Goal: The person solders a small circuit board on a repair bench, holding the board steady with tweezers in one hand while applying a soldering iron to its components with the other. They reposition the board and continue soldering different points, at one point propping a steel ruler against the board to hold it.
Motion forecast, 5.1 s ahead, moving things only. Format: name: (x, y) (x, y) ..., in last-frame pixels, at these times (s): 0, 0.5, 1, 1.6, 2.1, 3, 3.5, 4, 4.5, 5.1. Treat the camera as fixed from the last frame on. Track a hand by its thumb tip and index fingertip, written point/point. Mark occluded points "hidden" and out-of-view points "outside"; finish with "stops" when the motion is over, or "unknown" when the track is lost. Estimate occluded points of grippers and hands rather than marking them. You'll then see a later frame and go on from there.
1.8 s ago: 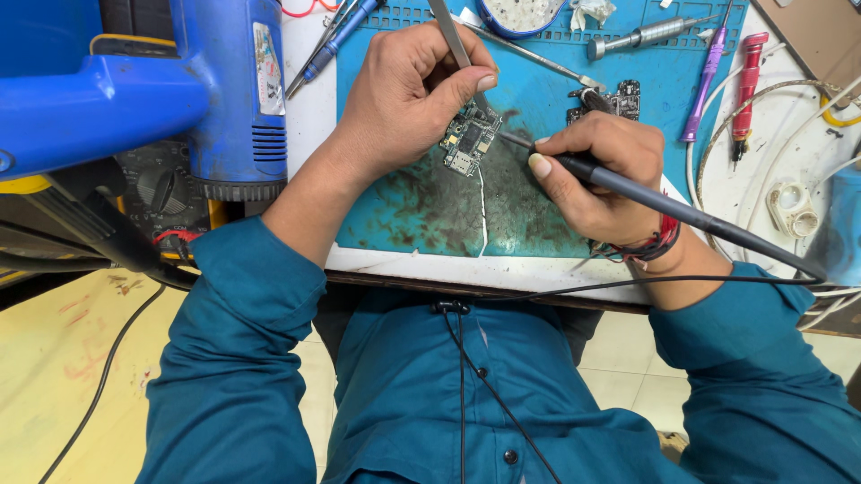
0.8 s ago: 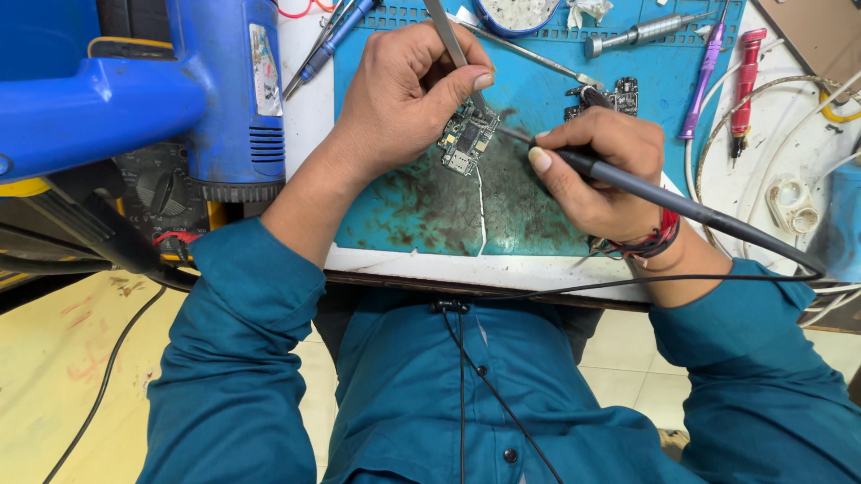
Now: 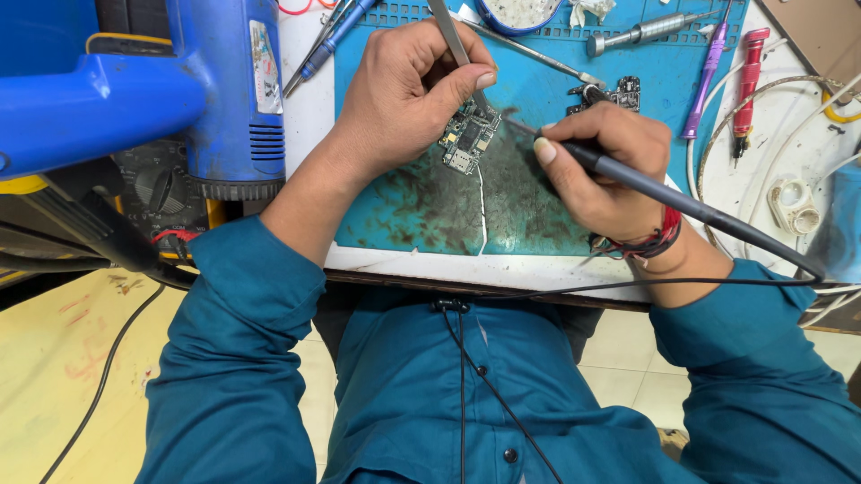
grey soldering iron: (646, 186) (646, 192) (639, 191) (624, 191) (621, 194) (632, 189) (635, 194) stops
flat steel tweezers: (455, 43) (455, 43) (441, 22) (466, 12) (466, 25) (466, 49) stops
left hand: (487, 72)/(481, 72) (487, 72)/(481, 72) (454, 28)/(437, 32) (460, 25)/(456, 12) (433, 5)/(430, 3) (489, 73)/(482, 71) stops

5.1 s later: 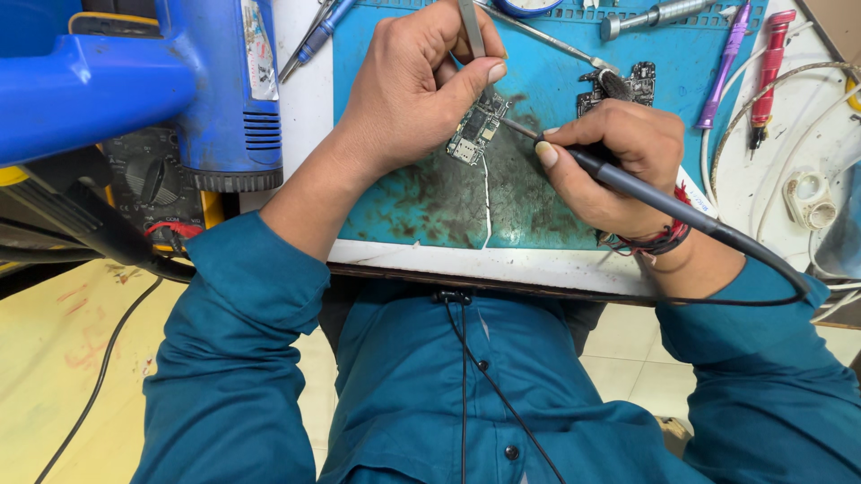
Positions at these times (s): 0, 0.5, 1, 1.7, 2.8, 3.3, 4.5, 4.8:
right hand: (545, 146)/(558, 137) (551, 149)/(563, 143) (543, 142)/(559, 122) (535, 149)/(550, 131) (533, 148)/(547, 131) (535, 151)/(545, 134) (529, 153)/(552, 132) (528, 153)/(551, 131)

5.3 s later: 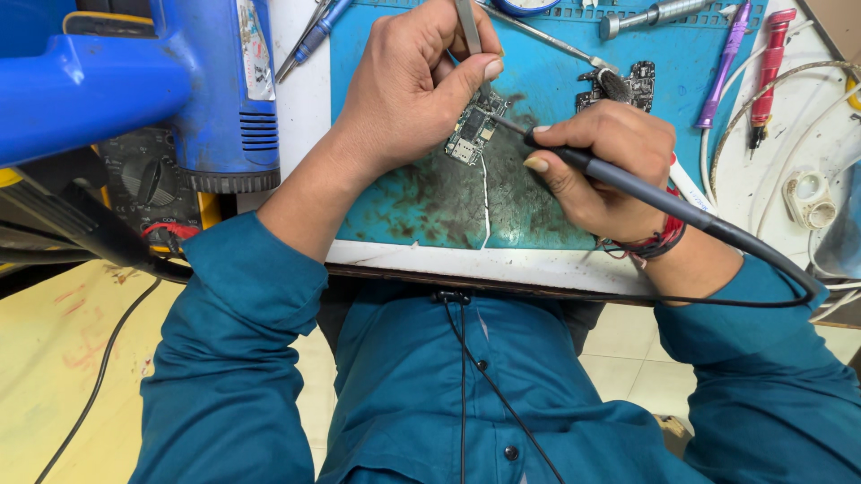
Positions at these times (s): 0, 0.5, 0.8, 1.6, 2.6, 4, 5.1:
grey soldering iron: (636, 188) (632, 192) (630, 194) (631, 191) (666, 146) (662, 197) (659, 203)
flat steel tweezers: (471, 34) (472, 34) (471, 32) (470, 32) (496, 6) (510, 12) (510, 12)
left hand: (495, 58)/(484, 59) (495, 58)/(484, 59) (495, 57)/(484, 57) (493, 59)/(485, 57) (518, 37)/(516, 34) (517, 83)/(514, 70) (518, 82)/(515, 69)
right hand: (525, 155)/(545, 133) (522, 162)/(543, 140) (521, 163)/(541, 142) (520, 158)/(541, 135) (563, 137)/(563, 137) (557, 155)/(561, 146) (556, 159)/(560, 154)

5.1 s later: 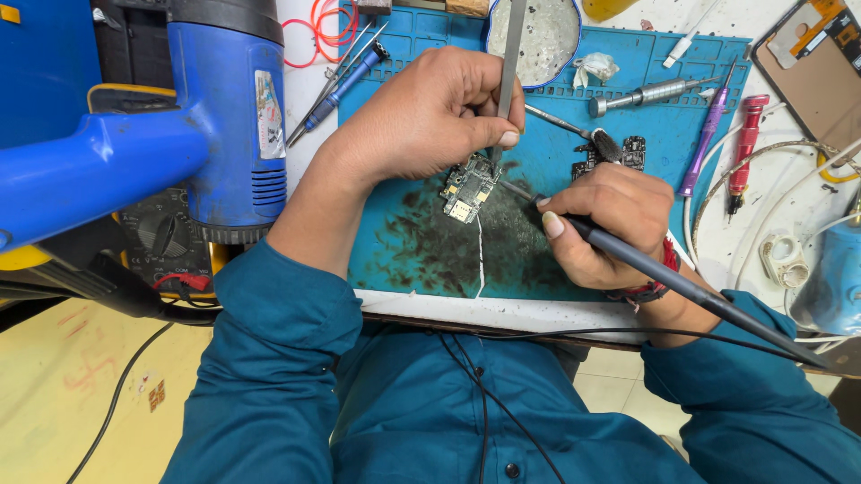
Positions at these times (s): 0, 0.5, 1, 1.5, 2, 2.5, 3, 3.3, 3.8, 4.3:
grey soldering iron: (643, 262) (641, 261) (641, 262) (641, 263) (639, 262) (638, 263) (637, 268) (635, 271) (634, 272) (629, 275)

